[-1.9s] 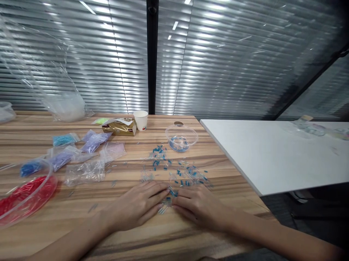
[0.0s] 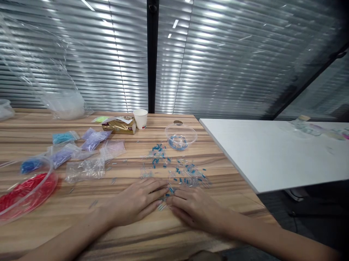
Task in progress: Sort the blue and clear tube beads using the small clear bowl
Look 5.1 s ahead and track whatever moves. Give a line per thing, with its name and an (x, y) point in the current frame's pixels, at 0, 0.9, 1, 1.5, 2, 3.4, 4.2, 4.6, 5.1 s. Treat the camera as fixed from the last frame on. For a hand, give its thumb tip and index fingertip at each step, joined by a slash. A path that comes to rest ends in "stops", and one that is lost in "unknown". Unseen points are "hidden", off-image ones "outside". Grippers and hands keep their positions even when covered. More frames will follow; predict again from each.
right hand: (175, 208)/(172, 210) (174, 211)/(166, 207) (174, 211)/(165, 207) (174, 210)/(169, 209) (174, 210)/(168, 209) (174, 210)/(166, 207) stops

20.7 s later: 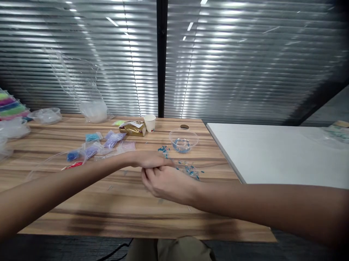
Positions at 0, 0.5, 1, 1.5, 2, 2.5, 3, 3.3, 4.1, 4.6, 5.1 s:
pile of blue and clear tube beads: (188, 170) (172, 178) (174, 179) (181, 177) (178, 175) (178, 173) (180, 175) (182, 174) (182, 174) (180, 173) (180, 171)
left hand: (174, 162)/(166, 169) (131, 204)/(137, 179) (145, 209)/(156, 185) (158, 211)/(172, 189) (149, 211)/(165, 191) (159, 208)/(173, 188) (163, 209)/(178, 194) (173, 199)/(182, 185) (167, 189)/(180, 183) (172, 195)/(175, 193) (172, 196)/(172, 193)
right hand: (154, 180)/(145, 177) (188, 200)/(176, 189) (195, 181)/(186, 169) (199, 218)/(185, 197) (193, 207)/(182, 197) (182, 199)/(174, 189) (189, 216)/(180, 205) (181, 206)/(178, 200) (197, 204)/(188, 202) (182, 198)/(179, 196) (177, 192)/(178, 194)

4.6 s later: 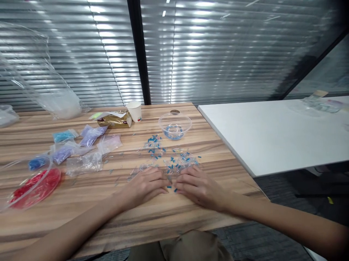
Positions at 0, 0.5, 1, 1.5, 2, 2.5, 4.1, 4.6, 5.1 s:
left hand: (168, 191)/(171, 188) (169, 192)/(168, 188) (167, 191)/(169, 188) (171, 193)/(173, 193) (167, 173)/(160, 178) (178, 114)/(175, 117) unknown
right hand: (180, 192)/(176, 190) (174, 186)/(175, 187) (192, 163)/(185, 166) (197, 150)/(192, 145) (196, 149)/(189, 146) (193, 146)/(182, 145) unknown

